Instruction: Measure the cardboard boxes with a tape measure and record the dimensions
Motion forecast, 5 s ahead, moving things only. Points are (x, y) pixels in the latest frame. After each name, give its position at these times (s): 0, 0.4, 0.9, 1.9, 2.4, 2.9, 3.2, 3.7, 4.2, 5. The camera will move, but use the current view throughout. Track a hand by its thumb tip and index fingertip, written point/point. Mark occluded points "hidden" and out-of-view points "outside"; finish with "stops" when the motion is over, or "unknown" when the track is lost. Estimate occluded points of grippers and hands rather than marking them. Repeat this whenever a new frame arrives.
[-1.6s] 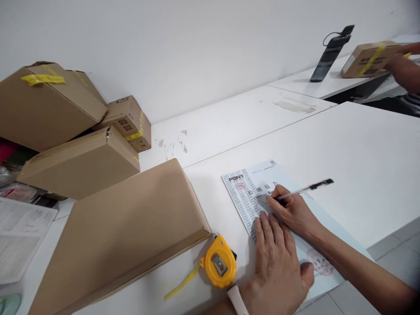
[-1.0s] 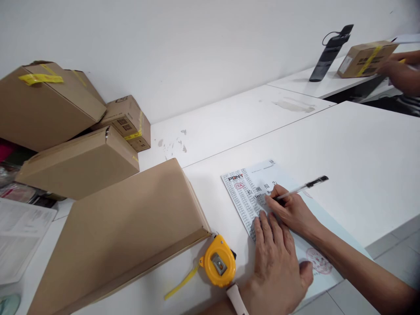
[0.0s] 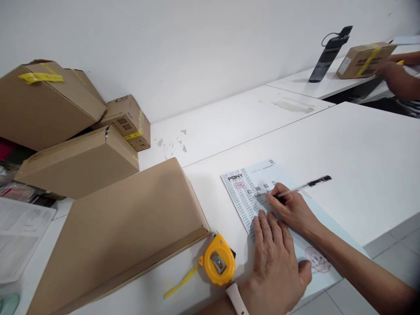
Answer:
yellow tape measure: (219, 262) (219, 262) (219, 262) (222, 257) outside outside outside (22, 261) outside outside
black and white pen: (300, 188) (300, 188) (299, 188) (273, 235) (273, 235) (273, 235) (273, 235) hidden hidden hidden
left hand: (309, 256)/(280, 219) (310, 257)/(280, 219) (311, 258)/(280, 220) (228, 266)/(215, 236) outside/(168, 279) outside outside/(20, 242) (10, 246)/(40, 232) outside outside
right hand: (266, 194)/(275, 203) (266, 193)/(276, 203) (266, 193)/(276, 202) (280, 195)/(268, 189) (212, 291)/(226, 283) (168, 173)/(187, 185) (165, 180)/(180, 192) unknown

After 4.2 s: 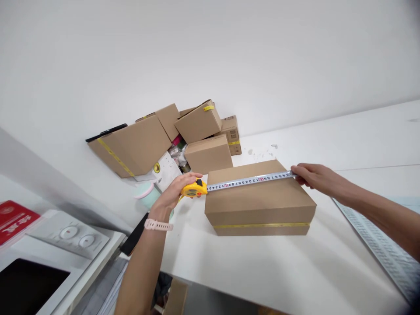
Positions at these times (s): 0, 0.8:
yellow tape measure: (194, 188) (304, 268)
left hand: (199, 176)/(203, 177) (284, 240)/(294, 244)
right hand: (289, 163)/(299, 178) (248, 163)/(257, 167)

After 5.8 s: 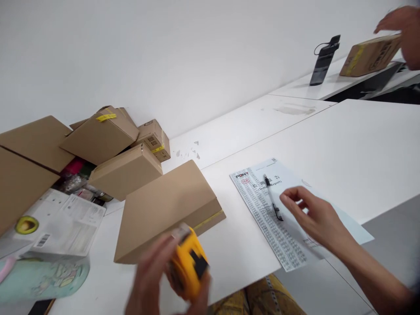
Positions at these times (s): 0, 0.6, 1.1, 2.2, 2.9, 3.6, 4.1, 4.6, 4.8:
yellow tape measure: (188, 265) (157, 203) stops
black and white pen: (272, 198) (290, 194) (294, 176) (298, 182) stops
left hand: (195, 259)/(175, 237) (205, 210)/(202, 193) (314, 250)/(281, 206) stops
right hand: (280, 197)/(282, 203) (278, 177)/(268, 179) (273, 172)/(263, 180) (269, 186)/(277, 193) (267, 187)/(277, 194) (267, 187)/(277, 193) (269, 187)/(277, 192) stops

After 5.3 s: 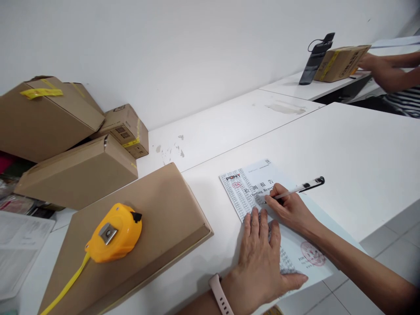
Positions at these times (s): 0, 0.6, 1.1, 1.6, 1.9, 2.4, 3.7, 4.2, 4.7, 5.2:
yellow tape measure: (114, 233) (114, 233) (114, 233) (114, 233) (114, 233) (125, 227) outside (10, 293) (14, 290) outside
black and white pen: (295, 191) (295, 190) (297, 190) (296, 190) (289, 208) (271, 255) stops
left hand: (321, 279)/(276, 220) (320, 278)/(275, 220) (319, 281)/(276, 220) (320, 282)/(276, 221) (317, 283)/(279, 224) (143, 223)/(122, 204) outside (4, 274)/(36, 254) (6, 273)/(38, 254) unknown
right hand: (265, 196)/(274, 203) (265, 196)/(274, 202) (266, 195)/(274, 202) (267, 194)/(275, 202) (273, 190)/(262, 185) (285, 182)/(277, 169) (175, 185)/(195, 193) (171, 186)/(186, 198) (172, 186)/(186, 198) (135, 161)/(154, 170)

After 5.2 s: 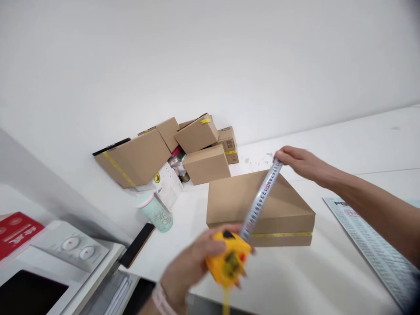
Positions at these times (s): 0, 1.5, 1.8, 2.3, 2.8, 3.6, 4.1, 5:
yellow tape measure: (228, 258) (303, 286) (214, 285) (216, 251) (243, 262) (307, 289) (308, 289) (300, 298)
plain cardboard box with yellow tape stripe: (259, 208) (259, 208) (259, 208) (282, 213) (276, 198) (273, 194) stops
left hand: (230, 243)/(245, 230) (290, 267)/(295, 258) (212, 288)/(210, 250) (214, 247)/(214, 229) unknown
right hand: (271, 154)/(276, 164) (253, 160)/(256, 169) (302, 166)/(292, 174) (310, 185)/(310, 182) (300, 165)/(294, 169) (295, 165)/(272, 161) (295, 165)/(273, 161) (296, 164)/(274, 156)

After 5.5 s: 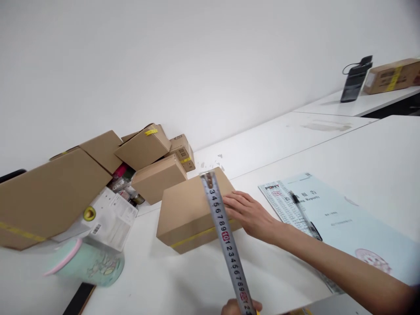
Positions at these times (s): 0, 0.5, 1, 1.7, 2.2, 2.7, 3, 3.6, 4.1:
yellow tape measure: (259, 304) (276, 311) (256, 268) (244, 243) (240, 248) stops
black and white pen: (306, 216) (306, 216) (306, 216) (370, 196) (343, 200) stops
right hand: (239, 210)/(215, 208) (341, 208)/(328, 207) (295, 238)/(291, 244) (335, 185)/(331, 184) (302, 195)/(303, 202) (306, 201)/(320, 209) stops

